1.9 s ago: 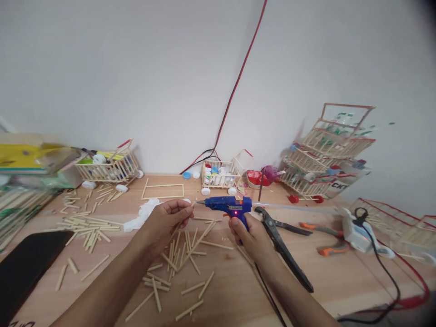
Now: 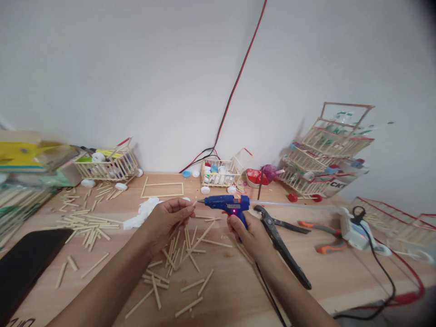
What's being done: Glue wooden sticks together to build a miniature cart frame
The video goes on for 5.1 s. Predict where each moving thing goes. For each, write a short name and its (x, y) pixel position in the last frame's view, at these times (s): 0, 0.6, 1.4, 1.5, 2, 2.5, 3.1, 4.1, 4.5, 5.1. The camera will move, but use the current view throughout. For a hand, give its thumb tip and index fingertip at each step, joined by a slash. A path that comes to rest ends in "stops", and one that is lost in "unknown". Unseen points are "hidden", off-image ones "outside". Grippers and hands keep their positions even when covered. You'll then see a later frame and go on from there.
blue hot glue gun: (231, 205) (244, 197) (330, 234) (331, 233) (326, 238) (322, 238) stops
thin wooden stick: (185, 215) (185, 217) (177, 223) (178, 222) (176, 223) (175, 221) (179, 218) (188, 219) (186, 215) (186, 214)
thin wooden stick: (216, 243) (216, 243) (216, 243) (216, 243) (216, 243) (212, 242) (221, 210) (213, 210) (209, 206) (207, 207)
right hand: (230, 215)/(231, 227) (250, 203)/(234, 211) (329, 232)/(324, 231) (333, 235)/(325, 233) (333, 258)/(332, 262) (214, 247)/(211, 241) (220, 205)/(219, 209) (212, 208)/(216, 214) (209, 205)/(210, 211) (208, 206)/(207, 210)

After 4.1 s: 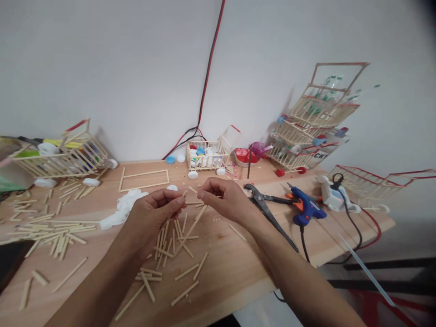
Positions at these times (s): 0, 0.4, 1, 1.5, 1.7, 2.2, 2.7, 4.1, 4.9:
right hand: (200, 195)/(204, 200) (195, 192)/(197, 198) stops

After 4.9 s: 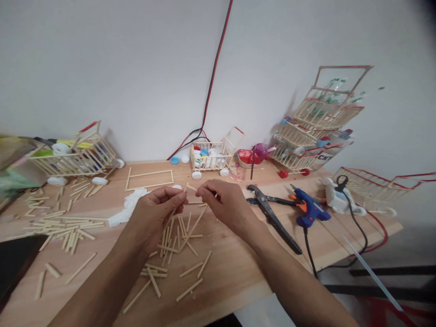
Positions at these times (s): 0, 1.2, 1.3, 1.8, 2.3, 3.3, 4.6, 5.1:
left hand: (189, 195)/(185, 195) (189, 196)/(185, 195) (189, 196)/(185, 195) (188, 195)/(185, 196) (180, 187)/(185, 192) (190, 194)/(188, 193) stops
right hand: (200, 191)/(199, 199) (201, 193)/(202, 207) (201, 193)/(202, 208) (200, 193)/(201, 208) stops

